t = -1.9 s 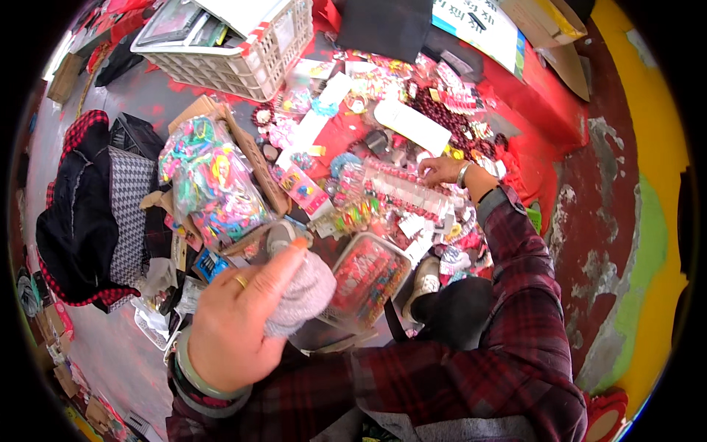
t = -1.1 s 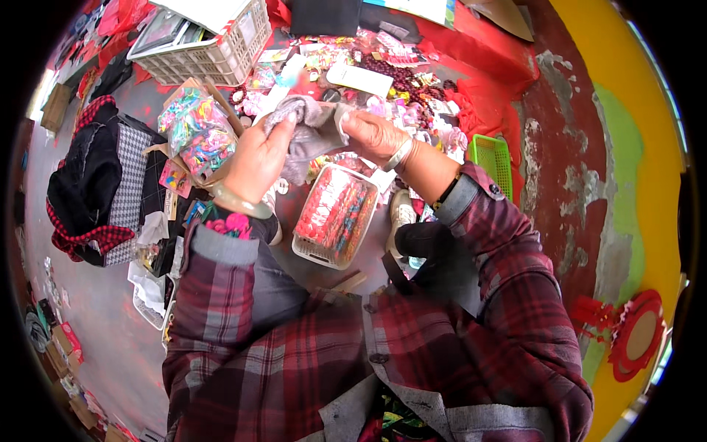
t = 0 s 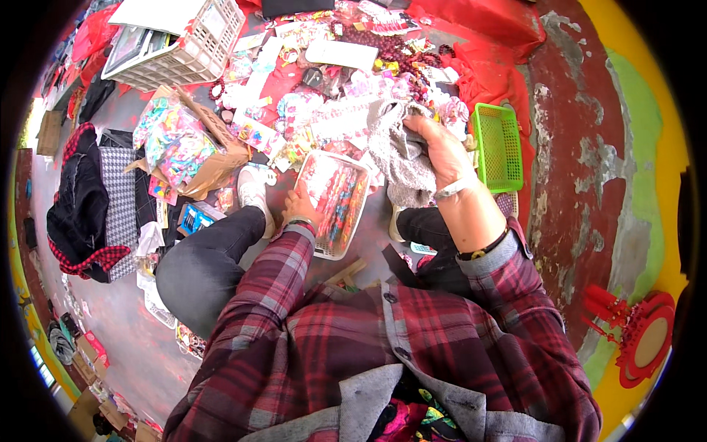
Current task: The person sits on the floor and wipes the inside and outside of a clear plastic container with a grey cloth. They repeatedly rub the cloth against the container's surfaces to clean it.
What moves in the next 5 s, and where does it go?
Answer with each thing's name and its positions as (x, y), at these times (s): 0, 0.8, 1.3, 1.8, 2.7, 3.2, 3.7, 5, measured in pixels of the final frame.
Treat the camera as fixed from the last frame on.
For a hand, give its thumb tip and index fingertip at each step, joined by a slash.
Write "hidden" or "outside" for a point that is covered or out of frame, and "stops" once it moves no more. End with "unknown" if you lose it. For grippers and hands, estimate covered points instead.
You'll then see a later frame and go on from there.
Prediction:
grey cloth: (400, 152) (374, 162) (367, 163) (363, 167) (369, 168) (369, 169) (361, 163) (353, 168)
clear packet of red hair clips: (317, 185) (328, 232) (324, 239) (313, 236) (290, 223) (311, 237) (316, 234) (321, 237)
left hand: (321, 207)/(297, 180) (306, 233)/(325, 211) (314, 236)/(326, 222) (303, 234)/(316, 219) (337, 239)/(348, 222) (309, 211)/(312, 203) (312, 223)/(320, 207) (323, 241)/(329, 231)
right hand: (406, 118)/(398, 117) (381, 126)/(372, 126) (370, 130)/(362, 132) (365, 135)/(354, 135) (370, 134)/(360, 134) (371, 134)/(361, 134) (362, 132)/(351, 133) (350, 135)/(342, 135)

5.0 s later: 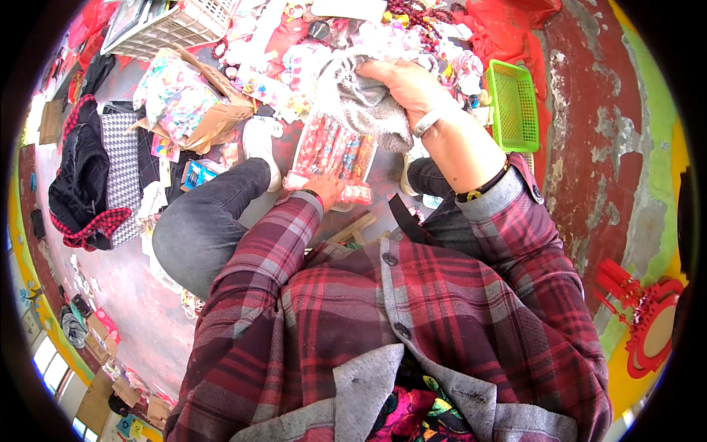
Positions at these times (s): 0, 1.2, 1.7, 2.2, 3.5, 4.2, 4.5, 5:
grey cloth: (360, 102) (364, 97) (455, 44) (406, 64) hidden (353, 83) (406, 0) outside
clear plastic pack of pink hair clips with white card: hidden hidden (356, 61) (356, 61) (353, 77) (152, 113) (88, 141) (149, 89)
left hand: (331, 194)/(338, 183) (333, 198)/(350, 179) (331, 193)/(347, 171) (318, 118)/(311, 99) (300, 117)/(295, 92) (220, 70)/(234, 59) (148, 96)/(159, 67) (197, 83)/(210, 57)
right hand: (357, 67)/(348, 69) (364, 61)/(354, 64) (476, 7)/(467, 2) (398, 47)/(389, 35) (386, 75)/(383, 72) (299, 106)/(288, 99) outside outside

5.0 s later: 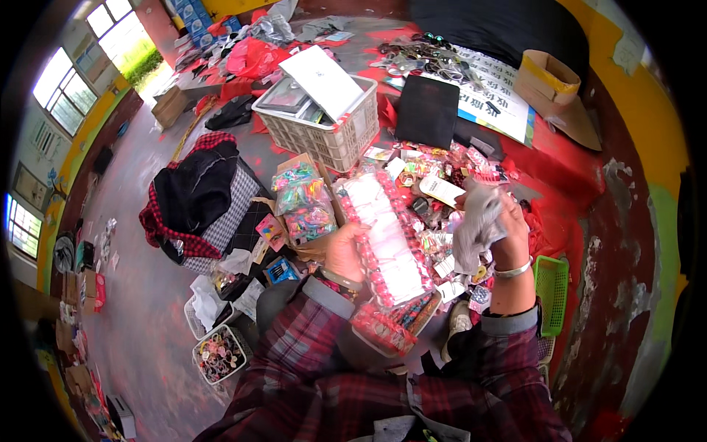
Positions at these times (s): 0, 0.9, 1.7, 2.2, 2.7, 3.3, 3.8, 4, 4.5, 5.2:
grey cloth: (477, 224) (426, 240) (369, 246) (384, 250) (401, 262) (394, 262) (367, 251) (364, 248) (401, 248) (421, 232)
clear plastic pack of pink hair clips with white card: (382, 235) (407, 274) (380, 212) (415, 207) (421, 298) (417, 298) (364, 208) (370, 206) (390, 239) (390, 204)
left hand: (361, 226)/(371, 210) (391, 232)/(405, 230) (346, 199)/(374, 197) (372, 223)/(397, 215) (405, 249)/(421, 242) (390, 232)/(412, 228) (325, 195)/(355, 189) (333, 199)/(360, 193) (351, 204)/(374, 196) (324, 201)/(339, 188)
right hand: (496, 191)/(475, 186) (453, 200)/(443, 180) (370, 278)/(373, 234) (382, 255)/(386, 218) (405, 223)/(407, 201) (398, 232)/(398, 202) (372, 280)/(366, 244) (374, 284)/(369, 245) (407, 220)/(405, 206) (415, 240)/(415, 214)

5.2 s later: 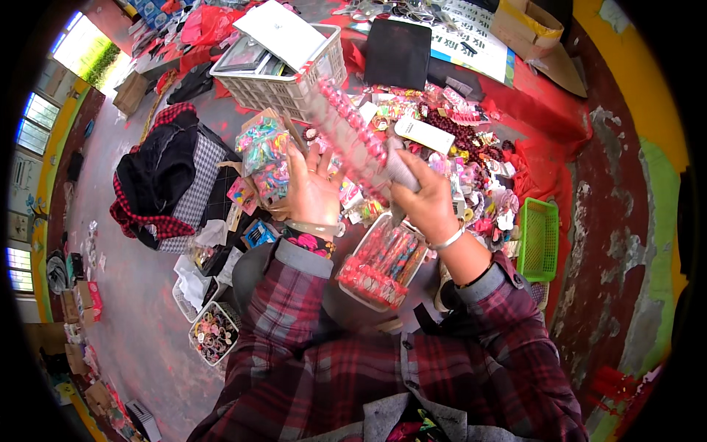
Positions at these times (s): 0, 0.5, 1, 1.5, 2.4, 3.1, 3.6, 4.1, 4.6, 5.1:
grey cloth: (400, 175) (395, 175) (357, 169) (393, 136) (441, 149) (408, 144) (412, 157) (429, 134) (448, 145) (448, 143)
clear plastic pack of pink hair clips with white card: (351, 138) (327, 173) (364, 220) (371, 201) (379, 199) (387, 192) (388, 196) (400, 201) (403, 212) (372, 183)
left hand: (285, 151)/(303, 136) (279, 153)/(314, 135) (335, 170)/(365, 156) (340, 166)/(375, 158) (357, 194)/(380, 176) (392, 211)/(379, 160) (387, 211)/(377, 164) (396, 217)/(394, 170) (391, 224)/(394, 179) (361, 190)/(354, 148)
right hand: (394, 184)/(390, 155) (420, 180)/(412, 148) (364, 208)/(363, 164) (401, 165)/(404, 139) (461, 126)/(444, 125) (406, 154)/(421, 129) (413, 151)/(419, 133) (433, 147)/(431, 141) (461, 126)/(454, 122) (462, 118)/(454, 113)

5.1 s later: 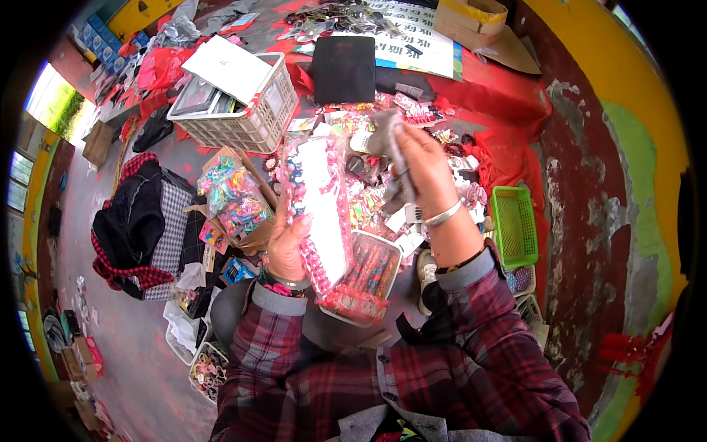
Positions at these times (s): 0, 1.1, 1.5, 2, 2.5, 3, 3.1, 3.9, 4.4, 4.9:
grey cloth: (390, 155) (368, 179) (405, 178) (409, 206) (401, 204) (398, 200) (399, 200) (332, 244) (376, 172) (300, 229)
clear plastic pack of pink hair clips with white card: (319, 210) (326, 213) (312, 214) (338, 239) (338, 237) (338, 235) (335, 230) (271, 188) (264, 201) (315, 175)
left hand: (309, 219)/(298, 179) (313, 219)/(301, 180) (286, 210)/(305, 188) (305, 223)/(342, 213) (316, 226)/(332, 200) (308, 218)/(333, 202) (302, 211)/(329, 195) (250, 195)/(283, 163) (221, 199)/(254, 166) (300, 215)/(312, 182)
right hand: (399, 128)/(393, 123) (366, 156)/(358, 156) (410, 128)/(390, 142) (394, 187)/(392, 169) (377, 172)/(384, 171) (375, 166)/(381, 166) (377, 165)/(382, 166) (337, 202)/(324, 201) (398, 150)/(367, 144) (311, 231)/(304, 193)

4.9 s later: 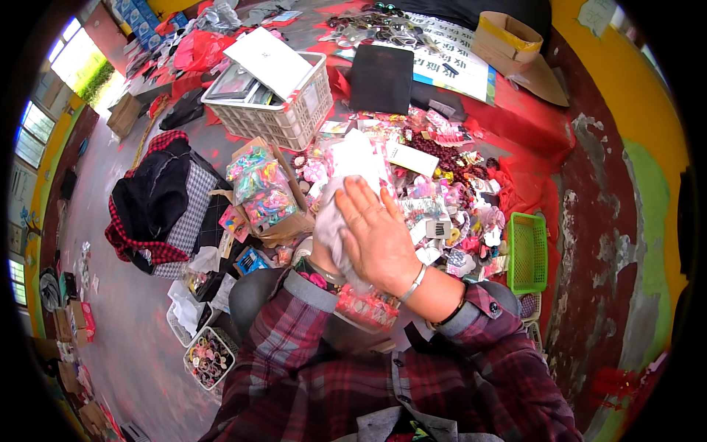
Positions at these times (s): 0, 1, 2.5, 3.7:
grey cloth: (334, 227) (361, 217) (417, 181) (388, 224)
clear plastic pack of pink hair clips with white card: (353, 177) (370, 255) (372, 219) (364, 223)
left hand: (335, 213)/(349, 183) (354, 210)/(377, 200) (347, 204)/(383, 191) (345, 205)/(369, 189)
right hand: (344, 230)/(342, 192) (364, 206)/(367, 161) (439, 148)/(414, 142) (392, 182)/(373, 174)

